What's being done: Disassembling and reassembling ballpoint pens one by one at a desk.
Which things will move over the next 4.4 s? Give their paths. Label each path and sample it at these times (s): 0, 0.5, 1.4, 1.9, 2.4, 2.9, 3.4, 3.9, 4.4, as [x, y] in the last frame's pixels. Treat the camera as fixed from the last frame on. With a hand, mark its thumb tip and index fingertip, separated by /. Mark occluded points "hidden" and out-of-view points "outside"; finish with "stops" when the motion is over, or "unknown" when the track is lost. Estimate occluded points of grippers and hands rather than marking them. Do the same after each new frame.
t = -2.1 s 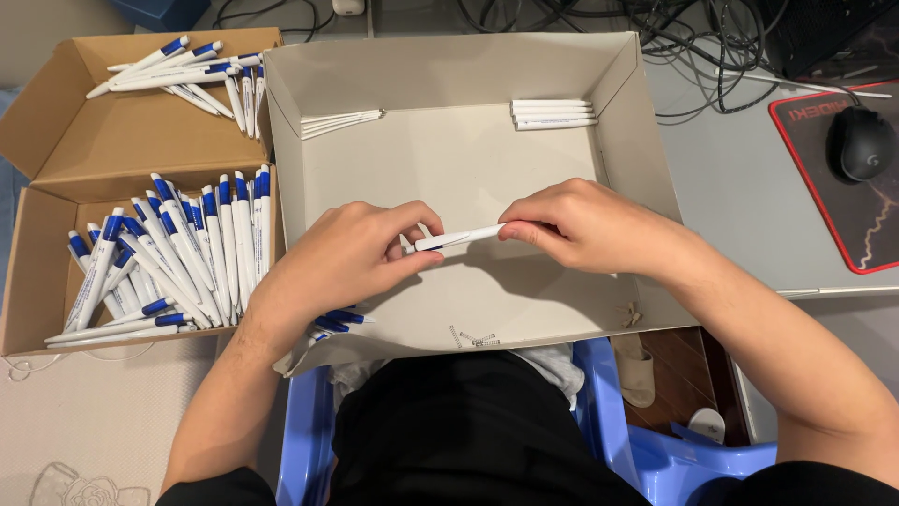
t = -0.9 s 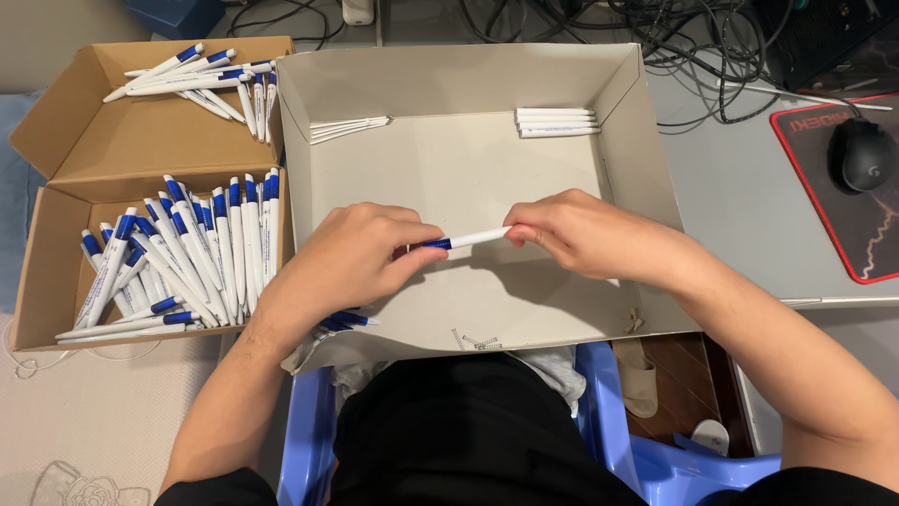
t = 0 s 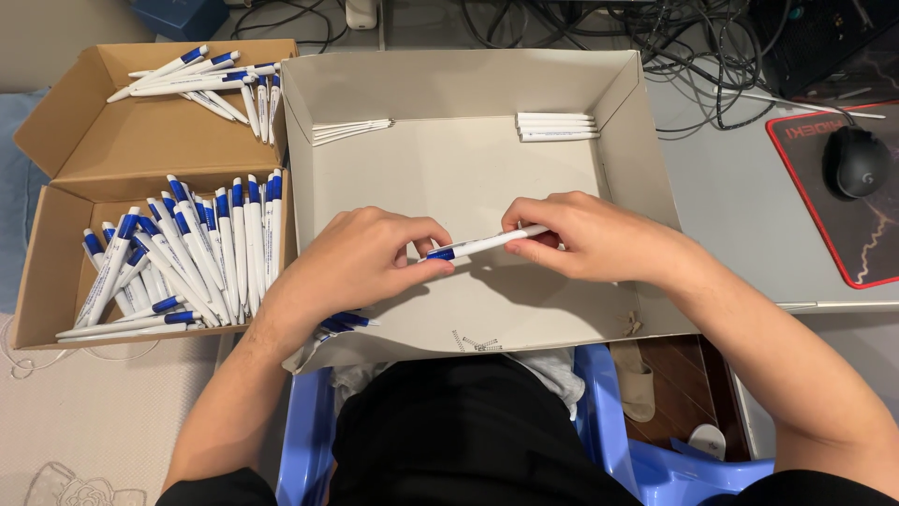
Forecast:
white pen barrel: [503, 239] [501, 244] [504, 274] [505, 248] stops
blue pen cap with white clip: [440, 254] [439, 252] [441, 276] [444, 255] stops
left hand: [444, 267]/[449, 255] [440, 262]/[449, 256] [443, 289]/[453, 277] [445, 268]/[454, 254] stops
right hand: [513, 244]/[516, 247] [511, 242]/[518, 254] [522, 265]/[524, 287] [515, 248]/[522, 262] [516, 237]/[518, 250] [518, 246]/[524, 244] [519, 247]/[523, 243] [517, 250]/[519, 244] [516, 252]/[513, 251]

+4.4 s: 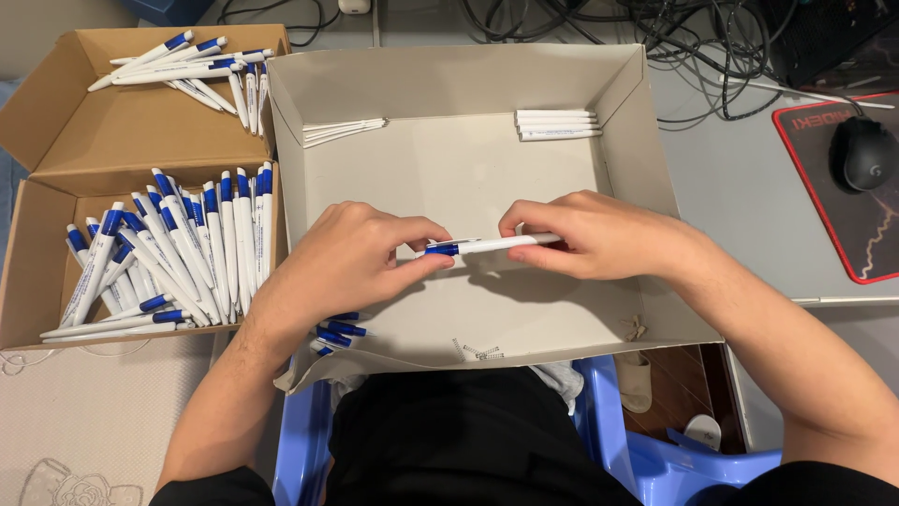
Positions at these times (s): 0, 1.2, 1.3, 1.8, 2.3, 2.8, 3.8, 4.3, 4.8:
blue pen cap with white clip: [442, 249] [443, 251] [443, 250] [448, 252] [447, 255] [451, 258] [454, 251] [442, 223] [444, 237]
left hand: [438, 263]/[445, 248] [441, 264]/[446, 251] [440, 262]/[446, 250] [434, 248]/[434, 277] [442, 258]/[443, 270] [440, 247]/[424, 286] [440, 252]/[437, 264] [437, 241]/[442, 220] [437, 249]/[449, 227]

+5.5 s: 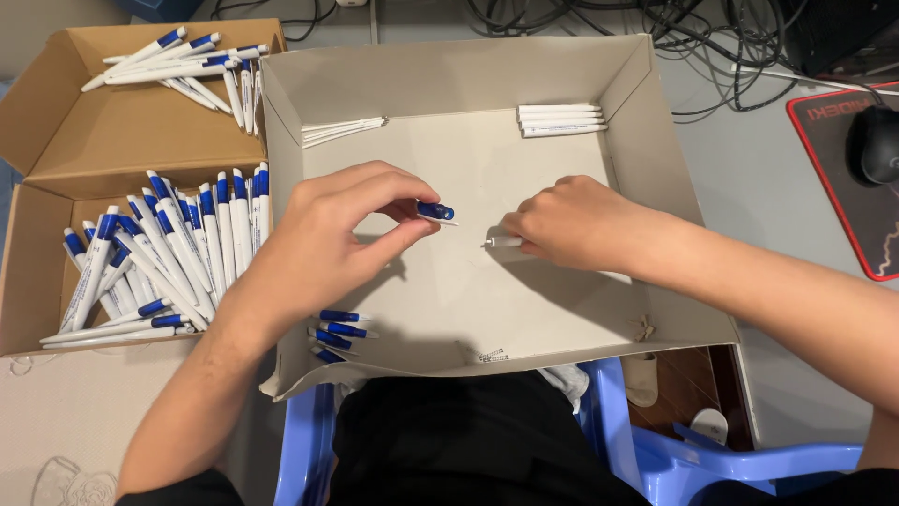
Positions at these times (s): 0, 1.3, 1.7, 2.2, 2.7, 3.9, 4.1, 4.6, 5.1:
white pen barrel: [517, 242] hidden hidden [531, 253] [531, 253] [497, 243] [498, 241] [526, 221] [555, 201]
blue pen cap with white clip: [435, 212] [462, 256] [440, 260] [370, 295] [355, 335] hidden hidden hidden [338, 327]
left hand: [434, 227]/[436, 207] [455, 263]/[462, 248] [434, 288]/[445, 253] [350, 278]/[323, 312] [291, 313]/[303, 350] [451, 275]/[468, 257] [456, 273]/[467, 284] [426, 274]/[434, 299] [395, 273]/[414, 290]
right hand: [529, 249]/[538, 237] [469, 283]/[443, 295] [500, 280]/[490, 273] [598, 302]/[621, 311] [634, 309]/[645, 320] [518, 251]/[510, 238] [508, 244]/[504, 234] [538, 218]/[535, 210] [582, 200]/[574, 189]

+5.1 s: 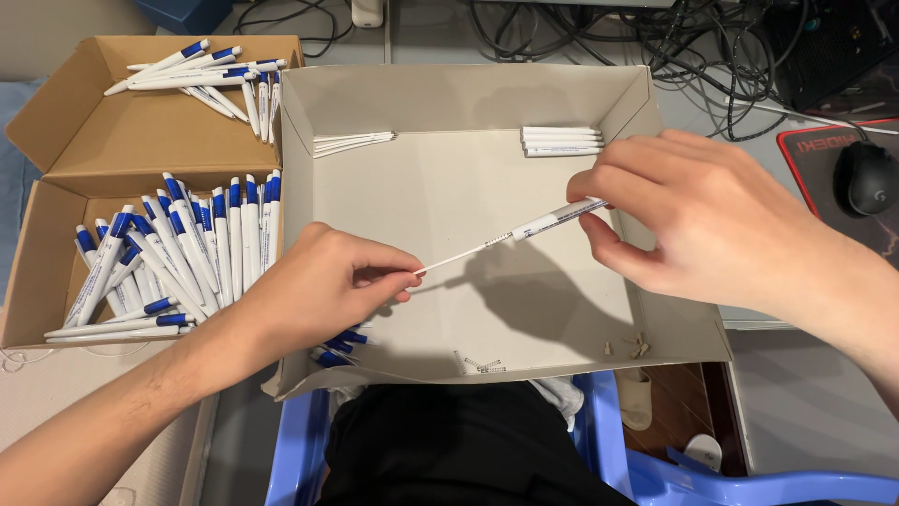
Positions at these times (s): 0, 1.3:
white pen barrel: [562, 215] [552, 129]
left hand: [407, 277]/[424, 295] [393, 263]/[402, 271]
right hand: [591, 212]/[584, 201] [609, 122]/[597, 139]

